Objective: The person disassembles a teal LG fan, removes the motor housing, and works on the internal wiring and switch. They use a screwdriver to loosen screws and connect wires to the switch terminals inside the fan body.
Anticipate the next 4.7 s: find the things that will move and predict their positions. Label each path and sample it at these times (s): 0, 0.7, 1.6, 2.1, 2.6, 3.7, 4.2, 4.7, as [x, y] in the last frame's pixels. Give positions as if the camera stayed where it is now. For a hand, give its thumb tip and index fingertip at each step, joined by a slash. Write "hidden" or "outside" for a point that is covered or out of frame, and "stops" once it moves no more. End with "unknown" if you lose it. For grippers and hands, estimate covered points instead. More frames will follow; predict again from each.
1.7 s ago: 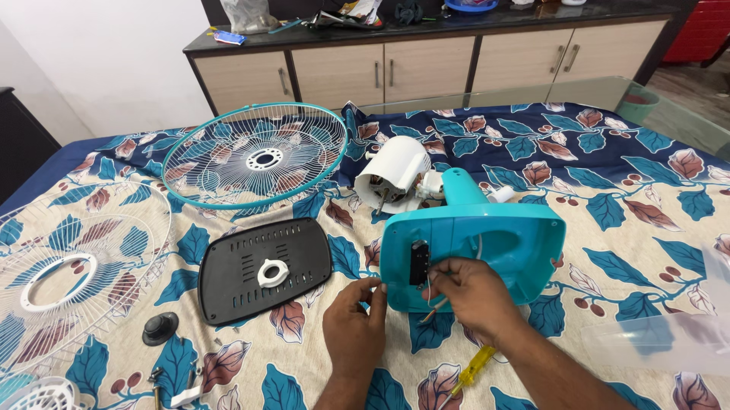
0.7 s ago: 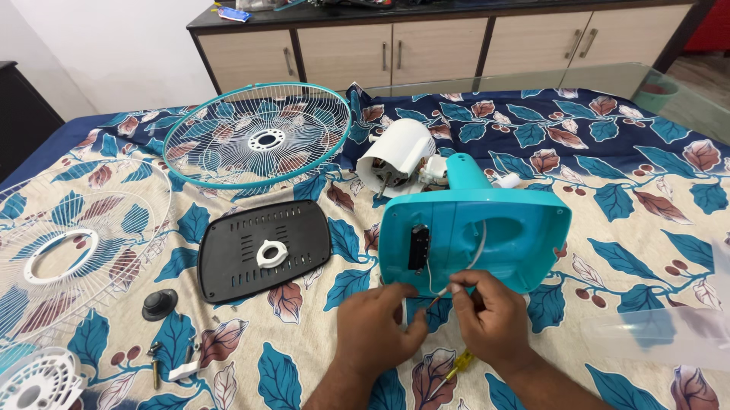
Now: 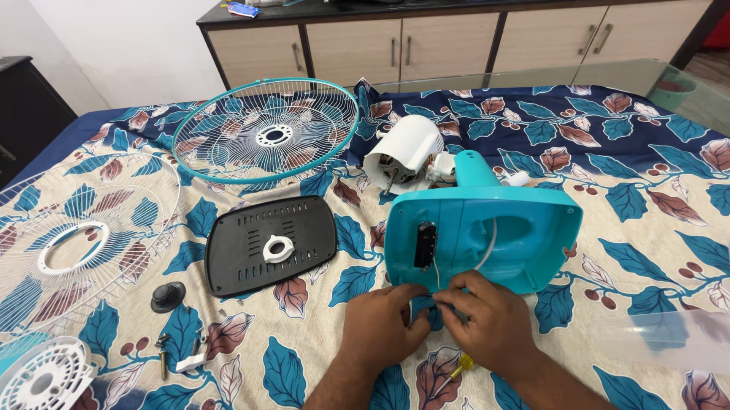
left hand: [424, 315]/[426, 294] [438, 310]/[434, 299] [430, 295]/[422, 294] [417, 284]/[417, 279] [425, 295]/[422, 288] [424, 293]/[417, 293] [421, 298]/[415, 278] [432, 308]/[422, 303]
right hand: [440, 311]/[439, 299] [442, 300]/[448, 288] [459, 285]/[450, 282] [443, 296]/[445, 287] [446, 299]/[448, 290] [459, 310]/[444, 310] [444, 311]/[444, 298] [443, 319]/[440, 287]

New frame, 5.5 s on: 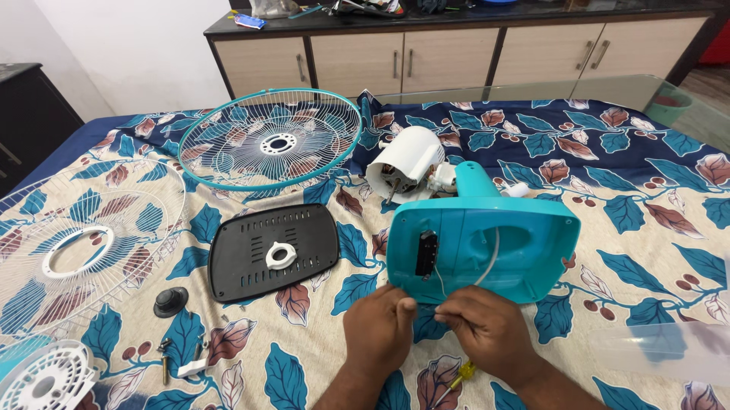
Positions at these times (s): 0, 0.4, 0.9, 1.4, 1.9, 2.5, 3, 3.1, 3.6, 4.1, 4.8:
left hand: [417, 291]/[410, 312] [436, 308]/[430, 310] [434, 303]/[412, 323] [440, 307]/[428, 307] [439, 307]/[410, 324] [437, 306]/[428, 303] [428, 304]/[417, 317] [424, 300]/[411, 318] [438, 306]/[430, 304] [431, 302]/[417, 317] [431, 300]/[425, 293]

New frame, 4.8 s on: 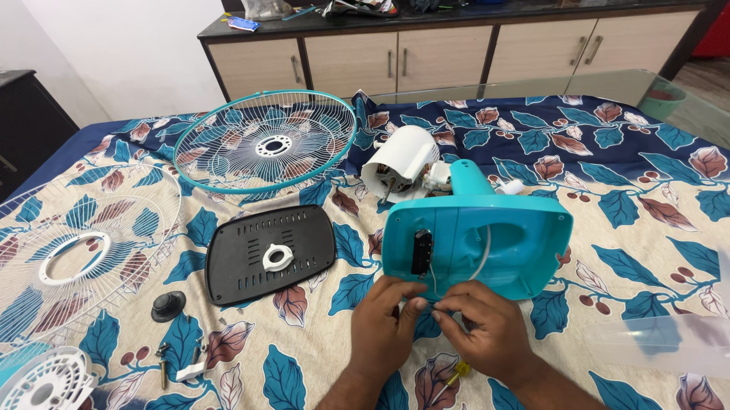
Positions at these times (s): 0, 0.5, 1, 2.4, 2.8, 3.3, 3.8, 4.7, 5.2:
left hand: [426, 298]/[420, 291] [424, 298]/[419, 302] [424, 300]/[417, 308] [388, 272]/[375, 277] stops
right hand: [436, 318]/[442, 306] [436, 315]/[441, 305] [433, 323]/[438, 311] [434, 275]/[441, 274] [434, 274]/[440, 272] [424, 273]/[437, 258] [421, 276]/[433, 256] [431, 272]/[436, 251] [429, 265]/[431, 259]

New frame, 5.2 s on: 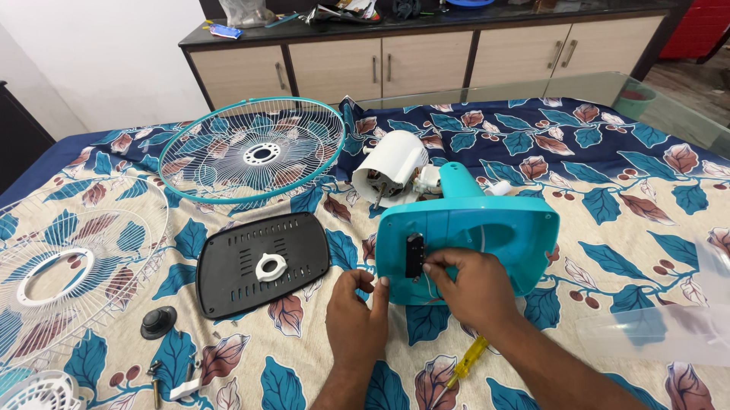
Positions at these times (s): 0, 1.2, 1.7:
left hand: [385, 279]/[371, 282] [429, 311]/[426, 308] [434, 317]/[427, 310]
right hand: [427, 268]/[427, 263] [447, 308]/[447, 292] [443, 311]/[443, 301]

